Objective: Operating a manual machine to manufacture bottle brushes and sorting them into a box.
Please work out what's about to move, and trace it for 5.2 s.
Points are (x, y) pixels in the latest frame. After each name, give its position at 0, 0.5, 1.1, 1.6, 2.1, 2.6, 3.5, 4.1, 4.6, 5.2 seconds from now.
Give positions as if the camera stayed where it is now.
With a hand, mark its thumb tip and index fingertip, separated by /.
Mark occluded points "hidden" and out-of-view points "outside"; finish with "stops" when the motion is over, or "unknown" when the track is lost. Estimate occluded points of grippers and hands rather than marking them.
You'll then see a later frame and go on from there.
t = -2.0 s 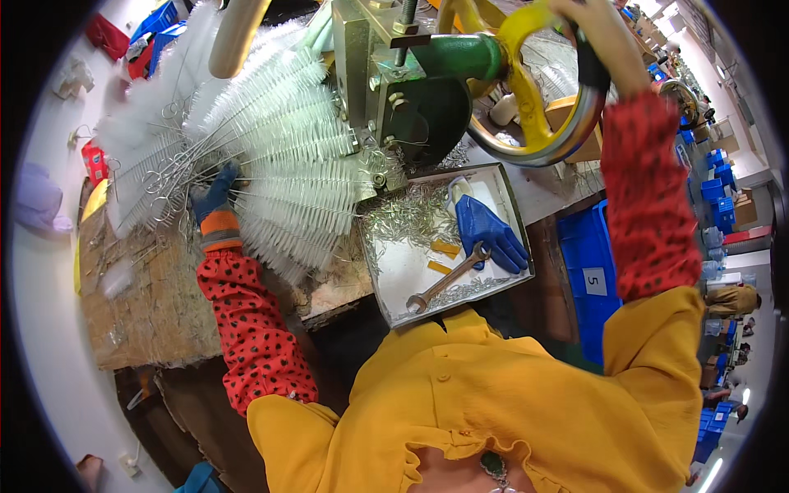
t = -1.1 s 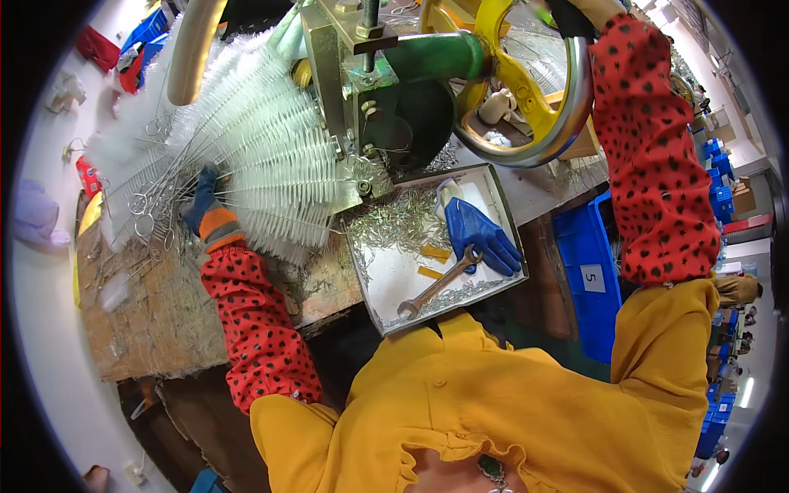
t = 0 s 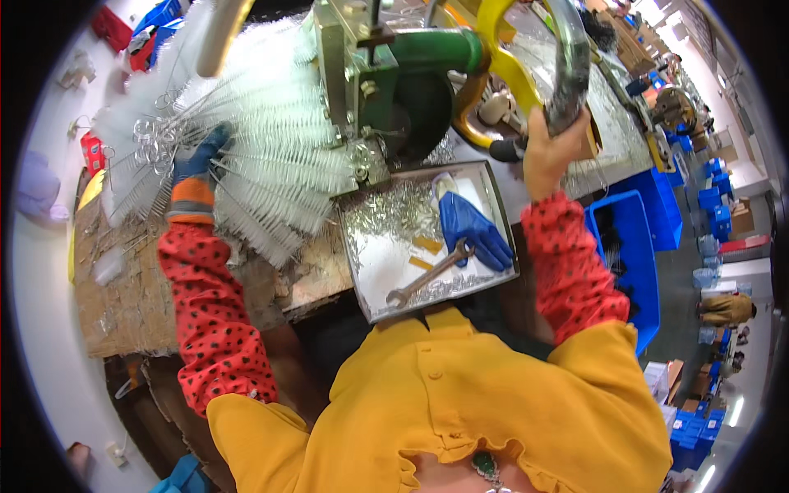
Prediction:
bunch of white bottle brushes: (261, 145) (269, 162) (259, 151) (262, 152) (261, 139) (268, 135) (258, 136) (259, 131) stops
left hand: (219, 133)/(214, 128) (214, 153)/(220, 154) (203, 162)/(204, 175) (202, 166)/(209, 173) (201, 160)/(214, 157) (214, 155)/(219, 155) (215, 160)/(212, 160) (224, 171)/(214, 181) stops
right hand: (533, 110)/(563, 103) (537, 99)/(556, 94) outside (540, 97)/(559, 87) (537, 9)/(547, 4) outside (539, 25)/(549, 14) (521, 2)/(520, 2) (540, 89)/(563, 76) (542, 17)/(550, 14)

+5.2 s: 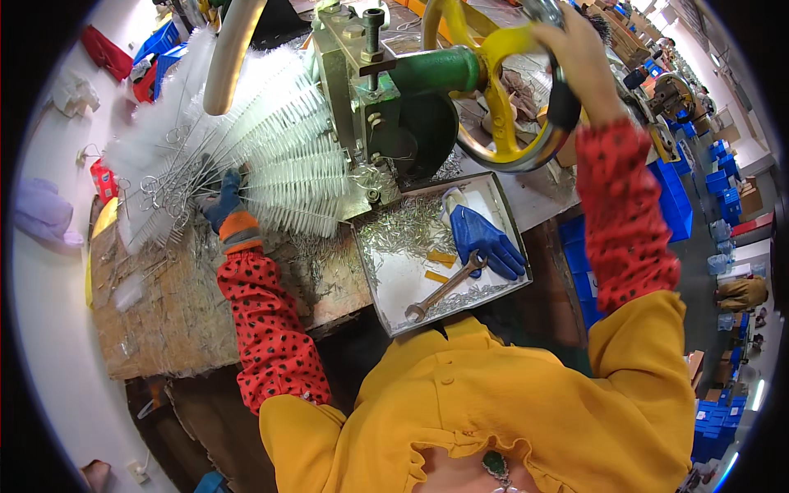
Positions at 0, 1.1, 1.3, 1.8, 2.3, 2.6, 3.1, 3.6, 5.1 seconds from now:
bunch of white bottle brushes: (269, 150) (272, 150) (266, 148) (264, 134) (268, 140) (255, 121) (257, 118) (253, 118) (201, 469)
left hand: (244, 198)/(233, 208) (245, 196)/(234, 207) (243, 193)/(231, 204) (224, 158)/(204, 169) (229, 158)/(195, 158) (227, 152)/(197, 168) (229, 150)/(203, 165) (237, 146)/(203, 178) (188, 484)/(189, 486)
right hand: (533, 25)/(540, 20) (536, 64)/(552, 56) (533, 110)/(558, 94) outside/(529, 3) (539, 106)/(559, 91) (537, 44)/(553, 36) outside (539, 109)/(558, 97) (313, 335)/(277, 329)

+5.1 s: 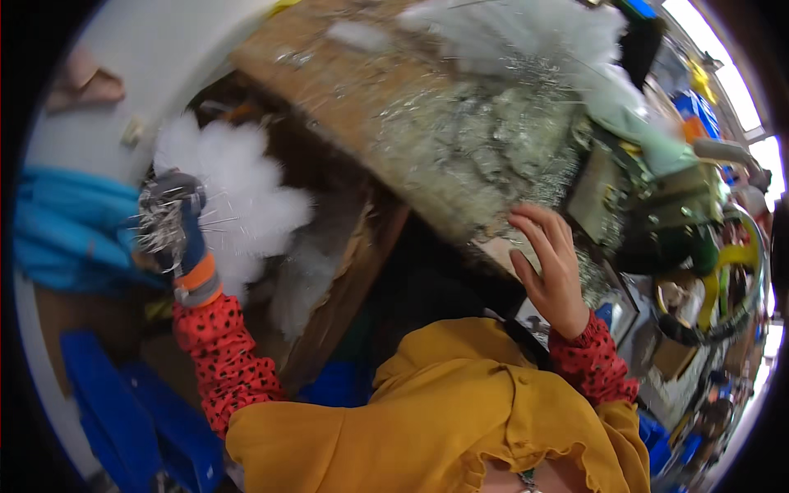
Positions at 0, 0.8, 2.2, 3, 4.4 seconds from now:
bunch of white bottle brushes: (222, 200) (304, 213) hidden hidden hidden
bunch of white bottle brushes: hidden hidden (597, 51) (597, 51) (631, 57)
left hand: (190, 193)/(185, 196) (351, 217)/(350, 208) (431, 144)/(429, 118) (496, 63)/(508, 59) (485, 46)/(481, 41)
right hand: (513, 258)/(513, 223) (465, 308)/(461, 291) (563, 101)/(557, 82) (562, 100)/(553, 76) (589, 60)/(584, 56)

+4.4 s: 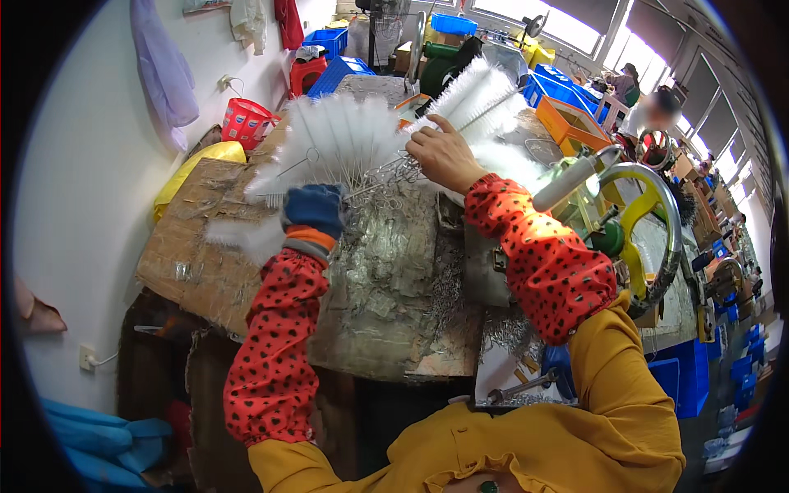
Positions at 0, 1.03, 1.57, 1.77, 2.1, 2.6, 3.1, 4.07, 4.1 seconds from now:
bunch of white bottle brushes: (454, 123) (382, 308) (382, 302) (372, 302) (335, 319) (374, 340) (368, 312) (366, 320) (365, 320)
left hand: (332, 202)/(327, 198) (355, 269)/(344, 231) (390, 253)/(383, 232) (336, 238)/(336, 226) (331, 272)/(325, 239) (366, 280)/(362, 247) (349, 242)/(345, 208) (360, 262)/(330, 232) (355, 261)/(327, 233)
right hand: (420, 156)/(414, 156) (338, 253)/(330, 193) (368, 258)/(374, 203) (394, 278)/(386, 252) (395, 266)/(388, 260) (348, 278)/(329, 242) (336, 260)/(344, 228) (321, 244)/(322, 213) (317, 241)/(318, 211)

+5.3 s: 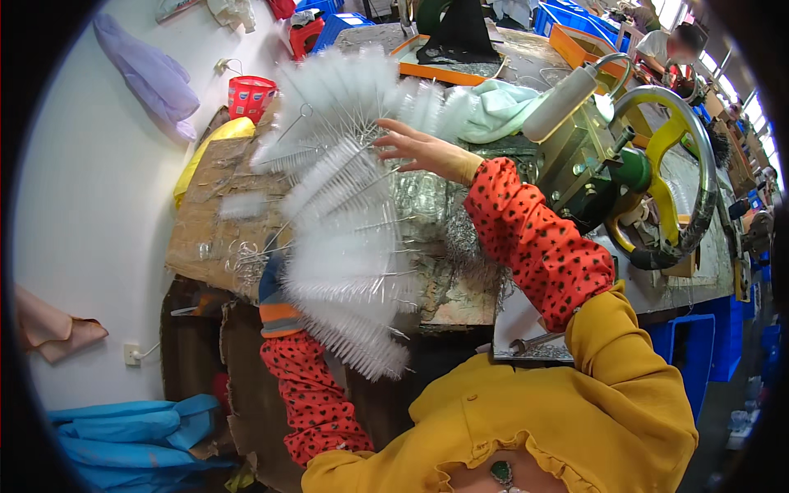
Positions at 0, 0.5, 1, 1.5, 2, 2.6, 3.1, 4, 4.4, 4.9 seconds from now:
bunch of white bottle brushes: (339, 259) (367, 268) (366, 261) (404, 257) (399, 259) (421, 263) (433, 241) (434, 231) (429, 229) (436, 233)
left hand: (275, 256)/(288, 237) (300, 260)/(306, 243) (304, 260)/(316, 247) (344, 236)/(361, 228) (332, 232)/(343, 227) (366, 212)/(368, 202) (389, 197)/(390, 190) (385, 179)/(383, 171) (380, 179)/(380, 172) (388, 185)/(396, 183)
right hand: (386, 149)/(379, 139) (414, 163)/(418, 165) (451, 247)/(439, 242) (502, 303)/(496, 233) (484, 279)/(487, 216) (672, 222)/(681, 220) (684, 123)/(685, 135) (689, 139)/(691, 150) (686, 129)/(684, 138) (683, 209)/(690, 205)

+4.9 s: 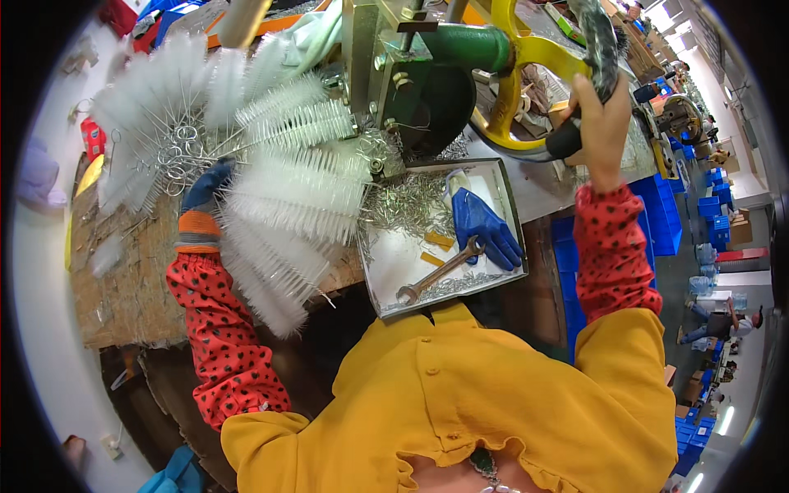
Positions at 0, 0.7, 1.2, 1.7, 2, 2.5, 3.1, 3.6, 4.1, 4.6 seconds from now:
yellow-spoked machine handwheel: (535, 54) (531, 68) (515, 51) (528, 65) (529, 60) (526, 65) (533, 63) stops
bunch of white bottle brushes: (286, 197) (262, 203) (242, 177) (275, 187) (275, 195) (282, 183) (283, 175) stops
left hand: (218, 168)/(228, 162) (186, 188)/(200, 175) (223, 151)/(234, 146) (212, 187)/(219, 177) (225, 176)/(228, 164) (225, 159)/(235, 148) (221, 151)/(230, 140) (222, 151)/(231, 141) (233, 155)/(238, 147) (233, 157)/(234, 146)
right hand: (575, 83)/(585, 79) (551, 116)/(572, 108) (524, 115)/(556, 106) (548, 116)/(570, 108) (577, 36)/(579, 38) outside (575, 77)/(583, 75) (579, 12)/(564, 17) (576, 55)/(583, 56) (582, 15)/(570, 17)

